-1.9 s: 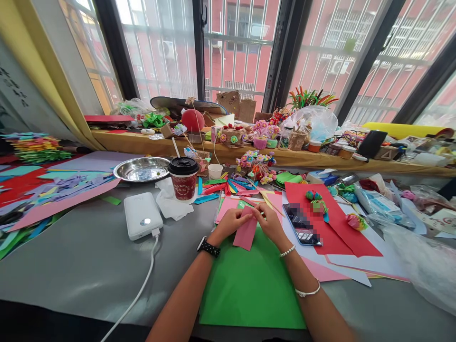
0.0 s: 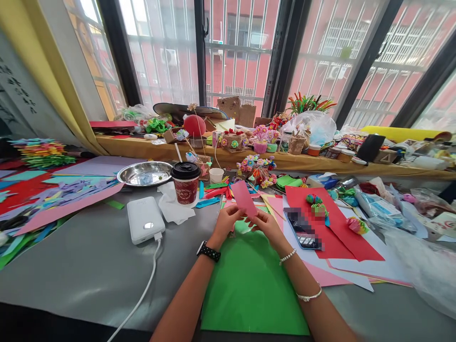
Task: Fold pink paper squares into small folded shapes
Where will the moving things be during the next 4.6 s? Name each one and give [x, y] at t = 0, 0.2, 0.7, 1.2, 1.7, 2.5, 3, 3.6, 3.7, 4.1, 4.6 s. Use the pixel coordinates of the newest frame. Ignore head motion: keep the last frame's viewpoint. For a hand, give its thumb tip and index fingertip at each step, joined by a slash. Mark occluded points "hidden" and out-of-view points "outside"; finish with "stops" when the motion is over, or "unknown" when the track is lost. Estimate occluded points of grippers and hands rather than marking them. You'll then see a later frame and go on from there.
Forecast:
pink folded paper: [244, 199] [241, 197] [251, 200] [253, 201] [251, 201] [248, 203] stops
left hand: [246, 208]/[247, 211] [244, 207]/[244, 209] [249, 212]/[247, 208] [251, 215]/[246, 206] [253, 220]/[248, 208] [253, 219]/[248, 207] [251, 215]/[245, 204] stops
right hand: [251, 216]/[248, 218] [255, 215]/[253, 205] [253, 218]/[249, 214] [255, 214]/[253, 215] [255, 214]/[257, 205] [253, 216]/[254, 221] [250, 218]/[250, 222] [249, 219]/[249, 223] [249, 220]/[249, 223] [250, 218]/[249, 222] [253, 215]/[252, 219]

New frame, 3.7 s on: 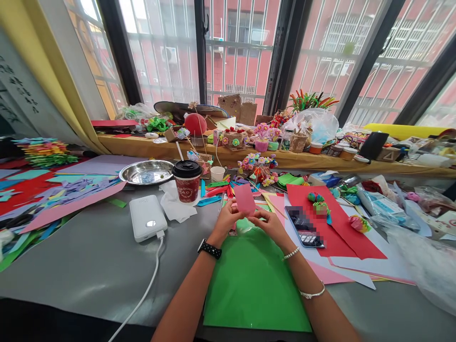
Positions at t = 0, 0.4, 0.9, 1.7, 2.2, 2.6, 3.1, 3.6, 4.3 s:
pink folded paper: [244, 200] [246, 201] [247, 202] [254, 211] [250, 226] [253, 226] [252, 225] [252, 225] [248, 226]
left hand: [250, 211]/[244, 201] [251, 212]/[243, 202] [252, 214]/[245, 202] [257, 225]/[254, 209] [252, 212]/[251, 216] [251, 210]/[251, 214] [248, 207]/[246, 217] [251, 210]/[249, 218] [253, 214]/[249, 206]
right hand: [251, 218]/[250, 221] [251, 216]/[251, 221] [254, 213]/[253, 217] [260, 209]/[259, 206] [257, 211]/[256, 212] [259, 212]/[253, 209] [258, 214]/[249, 210] [256, 214]/[252, 209] [256, 213]/[255, 216]

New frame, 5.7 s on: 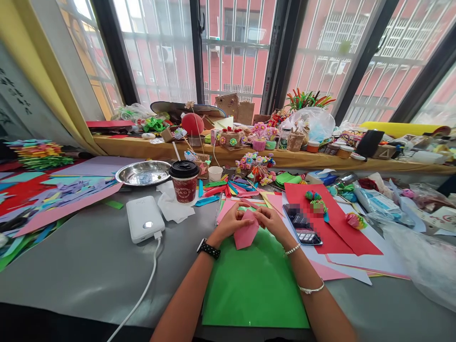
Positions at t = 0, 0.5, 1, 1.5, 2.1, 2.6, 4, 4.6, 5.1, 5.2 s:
pink folded paper: [246, 231] [245, 230] [259, 197] [243, 200] [245, 200] [245, 199] [249, 202] [245, 204] [241, 204] [241, 204]
left hand: [254, 221]/[250, 208] [254, 220]/[250, 209] [248, 208]/[246, 199] [248, 209]/[248, 208] [245, 208]/[243, 210] [246, 210]/[237, 197] [251, 215]/[243, 198] [252, 217]/[247, 202] [250, 213]/[244, 201] [250, 213]/[243, 202]
right hand: [254, 213]/[258, 220] [253, 215]/[256, 223] [263, 204]/[264, 207] [254, 210]/[250, 215] [258, 215]/[253, 205] [251, 216]/[246, 216] [252, 211]/[252, 212] [253, 211]/[253, 213] [250, 214]/[250, 217] [249, 215]/[249, 219]

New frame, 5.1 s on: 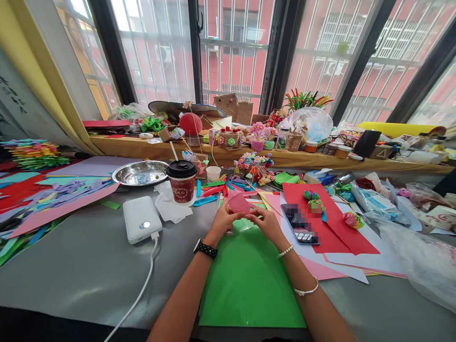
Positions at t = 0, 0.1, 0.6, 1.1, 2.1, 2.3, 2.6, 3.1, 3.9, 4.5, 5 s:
pink folded paper: [239, 204] [239, 204] [240, 205] [241, 205] [242, 205] [242, 204] [242, 205] [243, 205] [251, 216] [251, 220] [245, 230]
left hand: [248, 213]/[242, 201] [248, 213]/[241, 202] [247, 213]/[241, 202] [249, 215]/[240, 203] [249, 214]/[241, 203] [248, 214]/[242, 202] [248, 214]/[241, 202] [249, 214]/[242, 202] [254, 226]/[252, 211] [248, 212]/[250, 211] [250, 214]/[252, 217]
right hand: [248, 214]/[248, 217] [247, 215]/[247, 219] [247, 215]/[247, 221] [250, 211]/[251, 216] [250, 213]/[251, 220] [251, 212]/[252, 220] [250, 212]/[251, 218] [251, 211]/[252, 219] [259, 205]/[255, 208] [254, 209]/[252, 212] [254, 209]/[251, 213]

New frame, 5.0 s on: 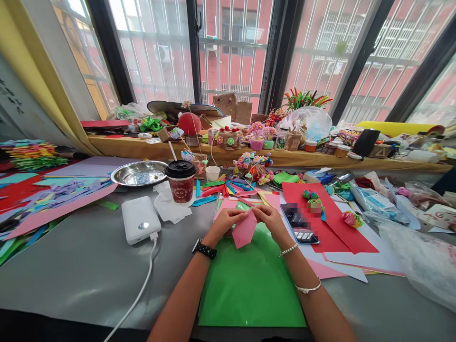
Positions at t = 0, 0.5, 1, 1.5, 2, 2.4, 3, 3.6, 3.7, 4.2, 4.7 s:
pink folded paper: [244, 230] [244, 230] [243, 227] [241, 227] [239, 228] [239, 227] [247, 209] stops
left hand: [249, 214]/[251, 217] [249, 214]/[251, 218] [248, 213]/[250, 211] [249, 214]/[251, 212] [248, 214]/[249, 217] [247, 213]/[247, 220] [242, 208]/[243, 209] [245, 210]/[245, 212] [245, 210]/[246, 212] [243, 208]/[244, 210] [241, 207]/[244, 201]
right hand: [254, 209]/[250, 213] [253, 211]/[251, 215] [253, 209]/[255, 215] [252, 210]/[253, 216] [250, 212]/[252, 217] [250, 212]/[255, 221] [261, 203]/[261, 212] [258, 204]/[257, 212] [258, 204]/[257, 213] [258, 204]/[256, 210] [257, 208]/[252, 203]

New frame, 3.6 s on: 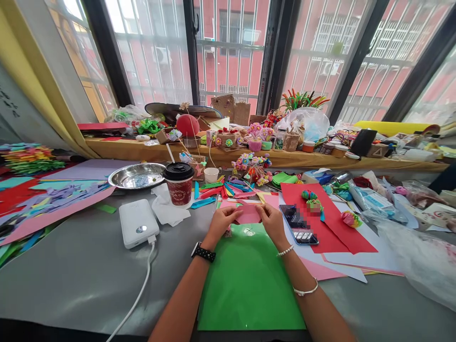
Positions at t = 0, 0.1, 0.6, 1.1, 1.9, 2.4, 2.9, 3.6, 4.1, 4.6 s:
left hand: [244, 212]/[244, 214] [244, 211]/[245, 214] [242, 209]/[243, 211] [239, 208]/[243, 202] [243, 212]/[246, 204] [242, 211]/[243, 209] [242, 210]/[243, 211] [240, 209]/[242, 211] stops
right hand: [257, 205]/[256, 214] [257, 205]/[256, 214] [257, 205]/[255, 212] [256, 209]/[251, 204] [255, 209]/[250, 207] [253, 210]/[248, 208] [252, 211]/[249, 211] [253, 209]/[250, 211] [252, 210]/[249, 212] [254, 211]/[249, 205]

